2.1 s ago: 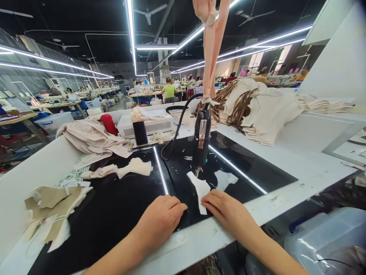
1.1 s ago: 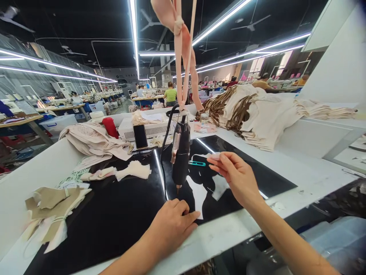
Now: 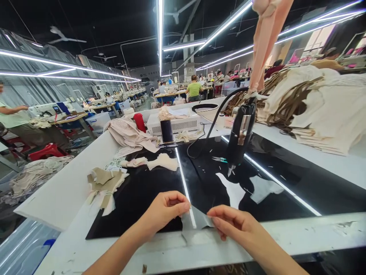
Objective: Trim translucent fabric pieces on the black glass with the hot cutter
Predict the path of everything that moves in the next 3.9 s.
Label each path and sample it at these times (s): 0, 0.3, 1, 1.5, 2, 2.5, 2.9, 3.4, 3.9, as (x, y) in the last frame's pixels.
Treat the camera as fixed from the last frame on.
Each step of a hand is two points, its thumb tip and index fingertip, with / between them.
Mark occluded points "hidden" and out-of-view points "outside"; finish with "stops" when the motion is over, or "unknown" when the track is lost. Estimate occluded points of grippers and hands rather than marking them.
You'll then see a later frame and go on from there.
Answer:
translucent curved fabric piece: (194, 222) (188, 221) (173, 216) (182, 204) stops
left hand: (193, 205)/(189, 210) (184, 204)/(179, 209) (177, 192)/(177, 203) (174, 204)/(178, 202) (174, 203)/(176, 200) (202, 214)/(210, 217) (236, 204)/(242, 214) (255, 198)/(254, 204) (250, 200)/(250, 205)
right hand: (209, 215)/(207, 218) (204, 216)/(206, 225) (188, 211)/(185, 215) (238, 201)/(234, 203) (262, 195)/(257, 202) (262, 196)/(263, 211) (263, 199)/(260, 210) (266, 201)/(260, 212) (271, 199)/(266, 208)

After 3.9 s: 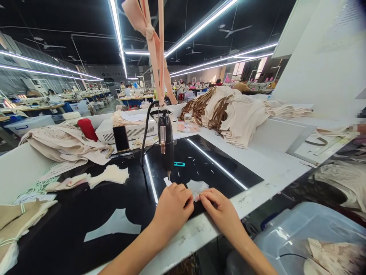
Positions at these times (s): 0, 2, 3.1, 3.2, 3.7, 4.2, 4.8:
translucent curved fabric piece: (197, 189) (127, 242) (120, 240) (119, 241) (89, 267) (101, 256) (119, 226)
left hand: (189, 199)/(189, 204) (128, 215)/(133, 220) (106, 224)/(102, 242) (105, 225)/(101, 242) (88, 251)/(93, 258) (101, 236)/(109, 246) (120, 217)/(120, 224)
right hand: (201, 196)/(199, 204) (144, 240)/(153, 244) (147, 231)/(165, 244) (145, 236)/(165, 248) (144, 227)/(143, 237) (116, 236)/(126, 248) (128, 225)/(131, 232)

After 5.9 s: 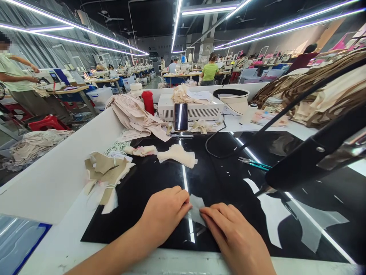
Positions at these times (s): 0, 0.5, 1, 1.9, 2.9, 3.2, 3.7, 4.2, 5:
black handheld hot cutter: (317, 154) (317, 154) (317, 154) (317, 154) (266, 158) (259, 159) (262, 162) (257, 160) (252, 159)
translucent curved fabric piece: (196, 209) (196, 209) (198, 205) (215, 229) stops
left hand: (188, 204)/(184, 206) (189, 200)/(190, 204) (199, 213)/(204, 212) (205, 224)/(208, 217) (207, 226)/(206, 226) stops
right hand: (208, 216)/(200, 214) (208, 214)/(201, 214) (209, 214)/(202, 215) (298, 182)/outside (249, 165)/(242, 147) (240, 172)/(236, 151) (236, 172)/(236, 152) (232, 168)/(234, 151) (229, 165)/(231, 149)

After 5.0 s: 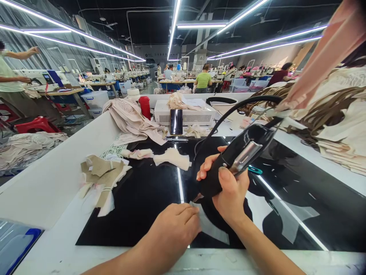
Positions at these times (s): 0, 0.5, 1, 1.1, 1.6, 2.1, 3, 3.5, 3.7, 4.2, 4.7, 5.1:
black handheld hot cutter: (236, 160) (241, 158) (311, 192) (316, 190) (303, 194) (319, 197) (307, 193) (313, 199) (321, 195) (231, 179) (212, 176) (209, 175)
translucent curved fabric piece: (207, 226) (207, 226) (208, 225) (208, 225) (212, 227) (215, 228) (215, 228) (215, 228) (208, 225) (185, 225) (183, 231) (176, 232)
left hand: (200, 223)/(199, 223) (204, 228)/(203, 223) (202, 229)/(202, 222) (200, 227)/(203, 221) (209, 241)/(210, 225) (217, 254)/(219, 235) (218, 254)/(220, 238) (217, 255)/(221, 238) (199, 234)/(206, 219) (171, 233)/(172, 220) (170, 224)/(173, 220) (171, 225)/(173, 217)
right hand: (218, 166)/(220, 152) (221, 164)/(223, 150) (286, 201)/(272, 174) (290, 199)/(276, 173) (272, 205)/(264, 177) (284, 206)/(277, 182) (267, 196)/(268, 178) (277, 207)/(274, 181) (273, 210)/(269, 174) (197, 190)/(210, 171) (187, 187)/(200, 168) (183, 186)/(198, 169)

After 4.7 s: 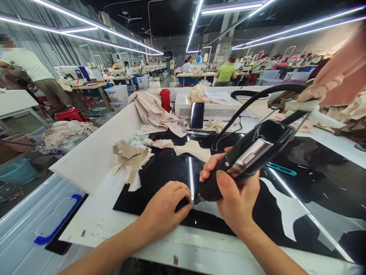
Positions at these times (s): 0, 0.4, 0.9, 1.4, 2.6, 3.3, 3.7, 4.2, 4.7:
black handheld hot cutter: (246, 159) (241, 158) (252, 158) (289, 165) (252, 154) (234, 155) (233, 154) (236, 158) (241, 157)
right hand: (215, 169)/(229, 154) (211, 169)/(225, 155) (220, 167)/(232, 155) (248, 175)/(262, 159) (221, 161)/(234, 148) (209, 162)/(221, 150) (208, 160)/(220, 150) (207, 166)/(219, 156) (213, 165)/(224, 155)

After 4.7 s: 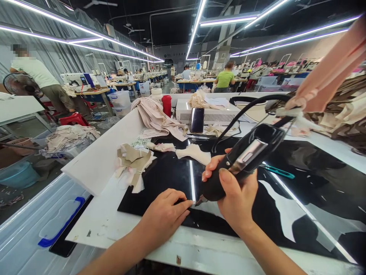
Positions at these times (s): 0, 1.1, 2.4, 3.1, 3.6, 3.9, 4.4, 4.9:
black handheld hot cutter: (244, 160) (277, 160) (271, 166) (285, 163) (285, 156) (278, 157) (267, 159) (269, 164)
translucent curved fabric piece: (209, 208) (219, 212) (218, 214) (214, 205) (204, 198) (206, 202) stops
left hand: (186, 209)/(194, 203) (206, 230)/(218, 201) (214, 238)/(217, 200) (209, 231)/(210, 212) (186, 180)/(192, 183) (212, 217)/(214, 193) (214, 233)/(215, 196) (214, 232)/(216, 196)
right hand: (216, 167)/(227, 158) (243, 169)/(254, 155) (240, 176)/(247, 161) (250, 174)/(259, 161) (249, 164)/(262, 151) (243, 163)/(257, 150) (238, 164)/(249, 152) (239, 169)/(250, 156)

